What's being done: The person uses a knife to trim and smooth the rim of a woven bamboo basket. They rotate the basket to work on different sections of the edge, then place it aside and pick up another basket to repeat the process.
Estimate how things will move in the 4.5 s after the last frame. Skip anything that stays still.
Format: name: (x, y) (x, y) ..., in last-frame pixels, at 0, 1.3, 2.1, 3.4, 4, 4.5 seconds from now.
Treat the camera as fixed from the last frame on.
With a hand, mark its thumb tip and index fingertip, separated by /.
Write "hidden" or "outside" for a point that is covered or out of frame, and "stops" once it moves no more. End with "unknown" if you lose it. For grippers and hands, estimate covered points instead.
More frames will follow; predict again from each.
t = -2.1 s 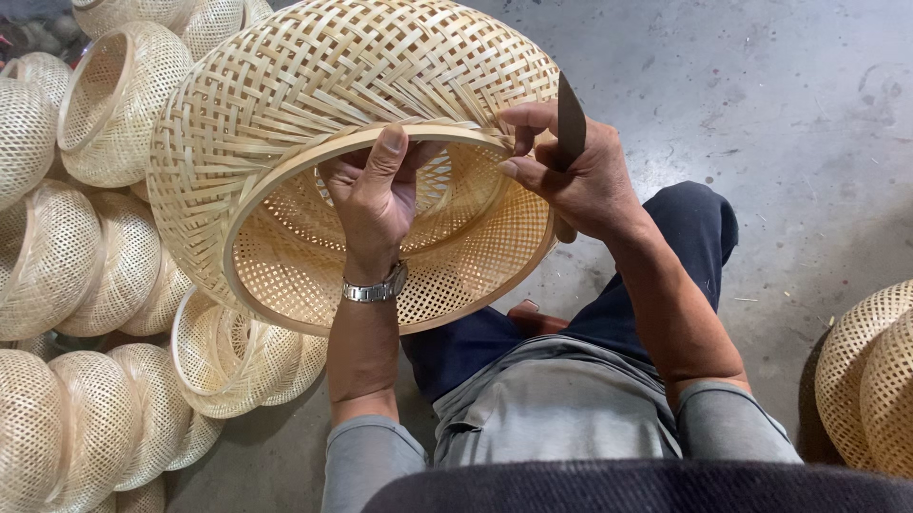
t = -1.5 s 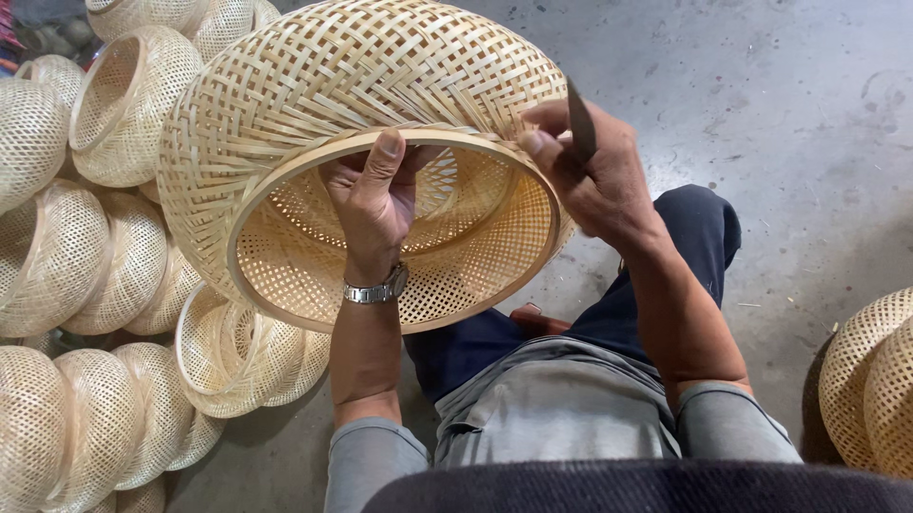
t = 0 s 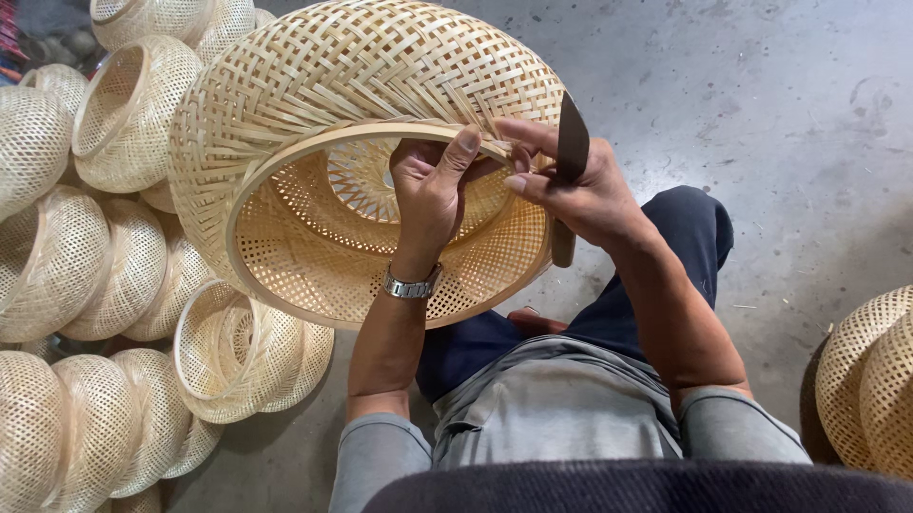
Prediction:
large woven bamboo basket: (368, 161) (370, 163) (382, 168) (391, 168) (389, 167) (384, 163)
knife with wooden handle: (569, 168) (583, 150) (569, 90) (609, 128) (606, 111) (600, 99)
left hand: (465, 135)/(475, 124) (480, 149)/(489, 139) (511, 161)/(521, 154) (447, 153)/(464, 138) (442, 132)/(465, 120) (440, 111)/(442, 115)
right hand: (513, 184)/(502, 128) (518, 157)/(509, 124) (512, 117)/(542, 114) (542, 145)/(557, 78) (543, 120)/(549, 57) (531, 124)/(544, 52)

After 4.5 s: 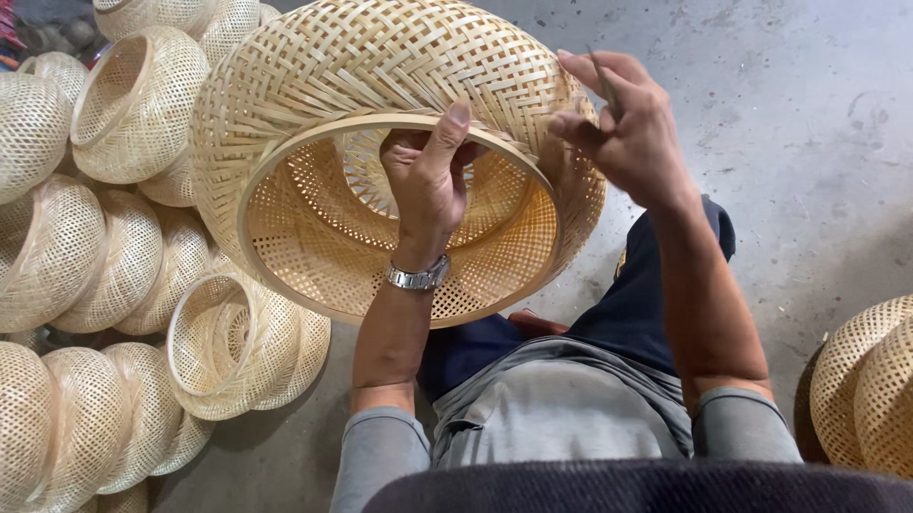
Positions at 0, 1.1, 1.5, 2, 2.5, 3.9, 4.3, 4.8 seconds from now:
large woven bamboo basket: (397, 161) (432, 164) (454, 162) (456, 170) (462, 169) (425, 163) (456, 168) (470, 167)
knife with wooden handle: (613, 105) (627, 125) (614, 171) (589, 168) (616, 163) hidden hidden (717, 184)
left hand: (455, 111)/(457, 115) (376, 126)/(368, 98) (411, 118)/(412, 92) (443, 132)/(446, 108) (507, 146)/(511, 132) (439, 91)/(452, 88) (497, 104)/(509, 101) (521, 116)/(535, 115)
right hand: (544, 127)/(559, 57) (566, 187)/(612, 68) (558, 195)/(586, 100) (545, 184)/(566, 107) (559, 179)/(582, 110) (598, 152)/(631, 89) (692, 156)/(674, 143) (665, 185)/(668, 153)

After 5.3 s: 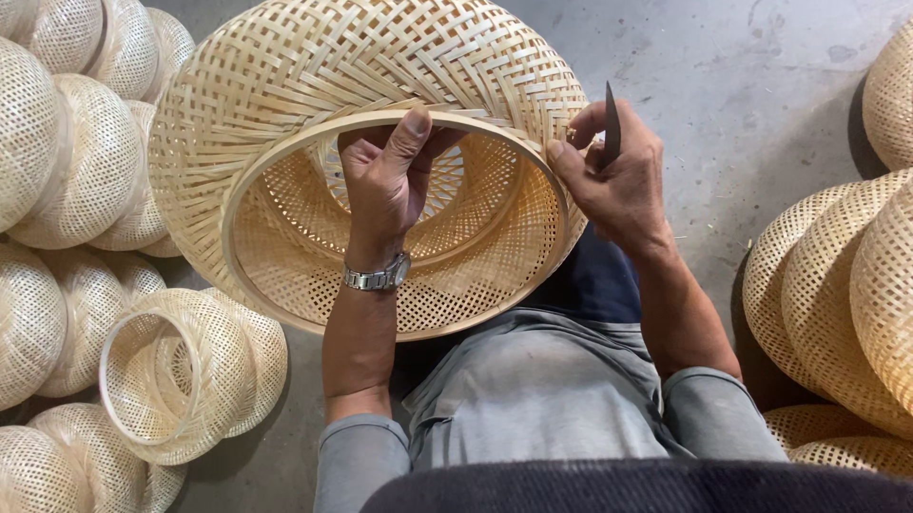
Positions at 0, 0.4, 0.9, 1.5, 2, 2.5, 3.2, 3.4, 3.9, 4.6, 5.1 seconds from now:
large woven bamboo basket: (371, 165) (367, 170) (368, 168) (376, 176) (378, 178) (379, 179) (386, 173) stops
knife with wooden handle: (611, 143) (603, 147) (618, 134) (634, 168) (623, 161) (622, 135) (558, 81) (538, 84) (506, 67) (504, 46) (493, 28)
left hand: (413, 118)/(427, 108) (409, 122)/(424, 111) (410, 124)/(421, 124) (440, 138)/(444, 115) (440, 140)/(447, 120) (419, 130)/(438, 112) (440, 93)/(435, 85) (444, 97)/(444, 90) (429, 108)/(443, 100) (463, 112)/(445, 103) (481, 99)/(465, 99)
right hand: (555, 146)/(575, 134) (552, 153)/(571, 135) (597, 135)/(591, 106) (521, 149)/(564, 165) (512, 141)/(559, 155) (509, 116)/(549, 133) (515, 105)/(530, 97) (481, 102)/(500, 84) (463, 108)/(488, 83) (459, 104)/(492, 74) (461, 93)/(483, 61)

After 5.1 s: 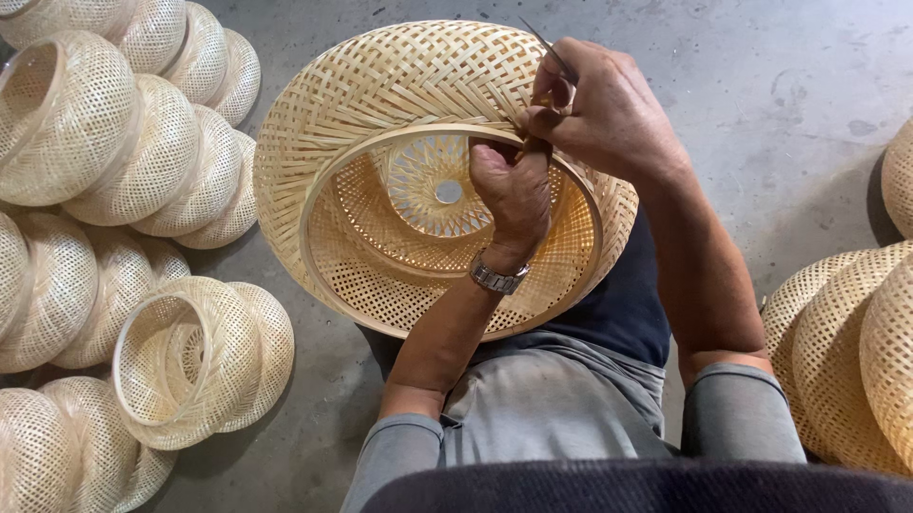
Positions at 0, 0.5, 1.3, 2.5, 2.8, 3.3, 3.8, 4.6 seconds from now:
large woven bamboo basket: (445, 180) (446, 178) (451, 177) (407, 150) (266, 155) (269, 214) (269, 212) (261, 217)
knife with wooden handle: (565, 68) (567, 66) (609, 101) (556, 69) (496, 141) (462, 190) (468, 197) (516, 201)
left hand: (541, 128)/(525, 126) (543, 140)/(523, 157) (509, 143)/(518, 140) (473, 109)/(468, 127) (405, 135)/(407, 132) (385, 169)/(390, 152) (403, 199)/(376, 158) (407, 207)/(393, 183)
right hand: (525, 119)/(550, 95) (536, 124)/(550, 94) (570, 126)/(580, 114) (510, 111)/(531, 42) (439, 146)/(465, 92) (418, 190)/(439, 153) (448, 185)/(445, 164) (441, 215)/(453, 155)

